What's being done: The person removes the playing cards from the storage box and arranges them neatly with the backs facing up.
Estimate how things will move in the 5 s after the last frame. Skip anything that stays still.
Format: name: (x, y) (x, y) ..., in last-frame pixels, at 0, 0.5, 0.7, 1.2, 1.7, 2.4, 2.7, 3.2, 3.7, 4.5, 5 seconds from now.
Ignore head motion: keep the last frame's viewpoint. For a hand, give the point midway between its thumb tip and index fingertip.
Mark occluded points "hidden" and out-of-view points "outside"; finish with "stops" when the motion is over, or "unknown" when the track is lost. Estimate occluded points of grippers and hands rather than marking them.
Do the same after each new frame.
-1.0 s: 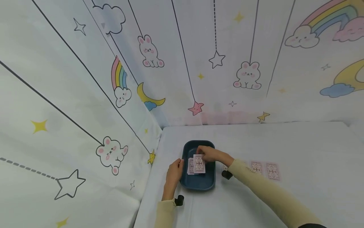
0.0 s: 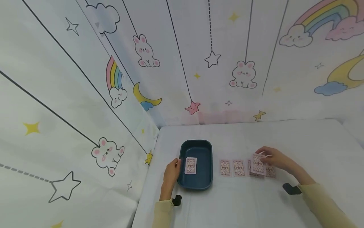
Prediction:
red-backed playing card: (258, 165) (287, 170) stops
right hand: (259, 157) (286, 162) (288, 164) (288, 164) (289, 167) (272, 154) (233, 147) (190, 154) (189, 164) (191, 161) (191, 157)

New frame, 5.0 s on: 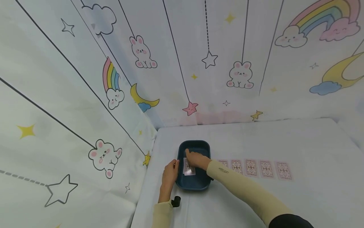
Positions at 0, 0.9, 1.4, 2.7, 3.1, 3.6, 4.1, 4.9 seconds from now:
red-backed playing card: (189, 167) (204, 160) (234, 160) (294, 170) (301, 171) (298, 171) (298, 170) hidden
right hand: (189, 158) (207, 154) (236, 152) (297, 162) (304, 162) (304, 165) (304, 166) (284, 157)

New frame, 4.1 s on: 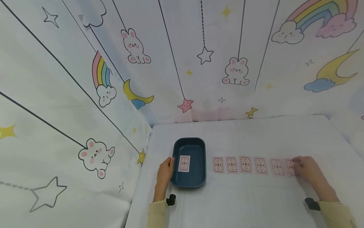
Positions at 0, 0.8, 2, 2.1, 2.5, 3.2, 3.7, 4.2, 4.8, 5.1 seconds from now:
right hand: (297, 163) (279, 154) (212, 146) (208, 146) (193, 146) (182, 159) stops

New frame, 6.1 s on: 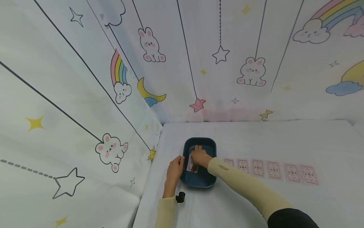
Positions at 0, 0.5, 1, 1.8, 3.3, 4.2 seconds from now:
red-backed playing card: (193, 165) (193, 163) (193, 160) (210, 157) (274, 165) (308, 171)
right hand: (194, 161) (193, 159) (193, 155) (212, 152) (278, 159) (315, 165)

